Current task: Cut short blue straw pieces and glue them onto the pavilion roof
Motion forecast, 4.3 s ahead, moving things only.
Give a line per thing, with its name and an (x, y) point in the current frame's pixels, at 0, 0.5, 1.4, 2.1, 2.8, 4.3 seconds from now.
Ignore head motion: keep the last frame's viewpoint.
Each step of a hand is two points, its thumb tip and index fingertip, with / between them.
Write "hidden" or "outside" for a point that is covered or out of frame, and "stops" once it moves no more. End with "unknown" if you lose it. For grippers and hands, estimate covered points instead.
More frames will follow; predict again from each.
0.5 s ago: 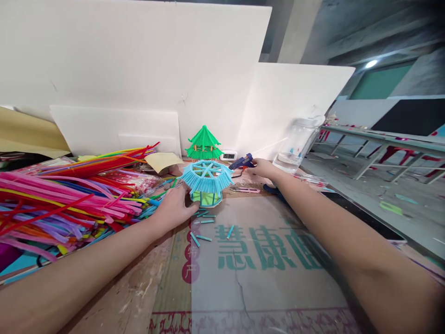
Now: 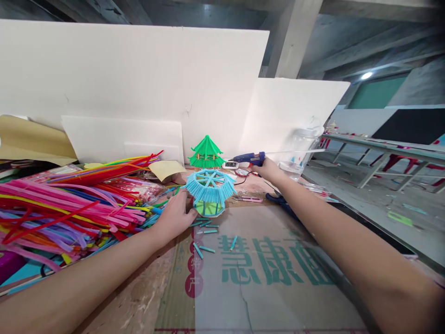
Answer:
blue and green straw pavilion: (210, 191) (211, 191) (220, 198) stops
dark blue hot glue gun: (250, 159) (266, 150) (276, 202) (266, 209) stops
right hand: (249, 166)/(251, 165) (249, 158)/(248, 160) (260, 216)/(251, 212) (252, 224)/(249, 214) (251, 225)/(246, 209) (249, 227)/(246, 212)

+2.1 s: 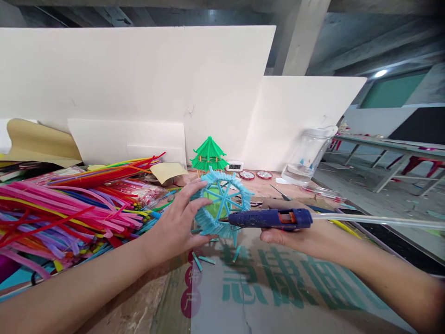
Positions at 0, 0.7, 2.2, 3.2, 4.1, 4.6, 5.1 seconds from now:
blue and green straw pavilion: (221, 203) (223, 204) (222, 205) (220, 203) (210, 195) (209, 195) (211, 198)
dark blue hot glue gun: (273, 219) (271, 221) (270, 222) (281, 208) (244, 173) stops
short blue straw piece: (236, 254) (236, 254) (236, 254) (236, 254) (236, 254) (236, 254) (240, 227)
left hand: (212, 231)/(213, 204) (213, 232)/(213, 205) (212, 232)/(212, 204) (212, 229)/(209, 199) (206, 211)/(194, 179) (207, 207)/(199, 185) unknown
right hand: (256, 234)/(253, 221) (255, 235)/(250, 215) (253, 237)/(250, 219) (265, 222)/(262, 219) (243, 179)/(244, 177) (254, 184)/(256, 179) (239, 261)/(232, 259)

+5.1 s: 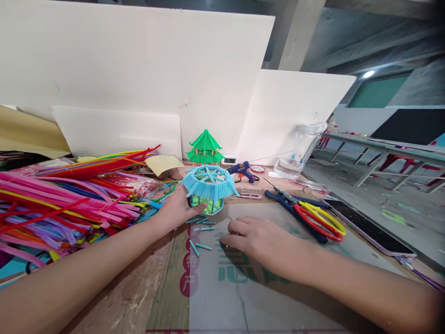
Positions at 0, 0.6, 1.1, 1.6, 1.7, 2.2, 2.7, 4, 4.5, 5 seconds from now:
short blue straw piece: (235, 215) (242, 175) (240, 184) (230, 202) (228, 206) hidden hidden hidden hidden hidden
right hand: (233, 246)/(227, 245) (248, 179)/(242, 175) (236, 189)/(235, 186) (233, 197)/(233, 202) (230, 201)/(230, 206) (228, 204)/(228, 208) (225, 206)/(225, 195) (232, 203)/(222, 198) (230, 203)/(225, 202) (229, 203)/(224, 199)

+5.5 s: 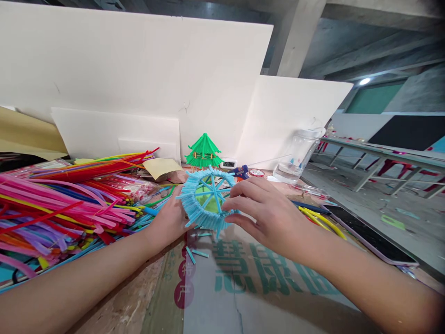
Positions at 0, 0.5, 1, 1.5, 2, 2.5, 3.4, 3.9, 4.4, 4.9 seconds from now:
left hand: (206, 214)/(209, 202) (205, 214)/(207, 205) (205, 215)/(209, 201) (203, 211)/(205, 192) (204, 210)/(201, 187) (204, 212)/(202, 191) (204, 216)/(205, 195) stops
right hand: (228, 216)/(223, 213) (230, 210)/(225, 214) (229, 213)/(224, 200) (235, 205)/(230, 201) unknown

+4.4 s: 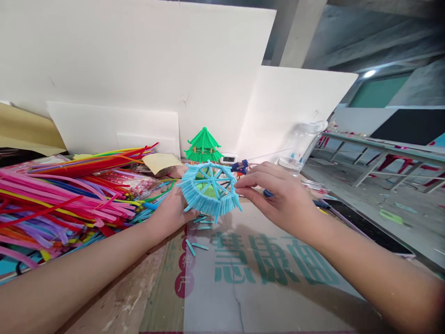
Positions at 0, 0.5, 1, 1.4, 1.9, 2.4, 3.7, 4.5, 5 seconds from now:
left hand: (198, 208)/(206, 190) (199, 208)/(205, 189) (204, 208)/(208, 193) (204, 209)/(208, 191) (201, 207)/(206, 190) (205, 208)/(208, 193) (205, 209)/(207, 194) (207, 207)/(216, 196) (203, 209)/(206, 193)
right hand: (238, 190)/(235, 190) (238, 196)/(227, 192) (231, 201)/(225, 198) (233, 201)/(227, 202) (233, 196)/(227, 188) (236, 195)/(226, 191) (271, 161)/(264, 160) (261, 157)/(260, 171) (265, 163)/(262, 159)

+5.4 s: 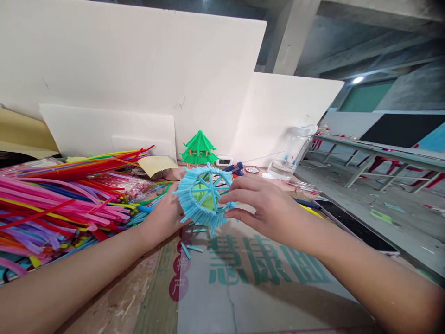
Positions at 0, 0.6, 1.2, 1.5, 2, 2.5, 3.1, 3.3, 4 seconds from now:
blue and green straw pavilion: (204, 196) (205, 197) (205, 197) (204, 195) (204, 194) (204, 191) (200, 186) (200, 187) (203, 193)
left hand: (199, 211)/(204, 198) (197, 210)/(201, 199) (198, 210)/(202, 199) (199, 212)/(203, 195) (198, 209)/(202, 195) (198, 208)/(201, 189) (196, 203)/(194, 184) (195, 204)/(194, 184) (196, 207)/(200, 192)
right hand: (225, 213)/(220, 205) (220, 212)/(220, 212) (219, 213)/(220, 215) (225, 210)/(217, 199) (228, 201)/(222, 202) (233, 192)/(227, 193) (206, 224)/(203, 225) (216, 197)/(215, 194) (219, 207)/(216, 203)

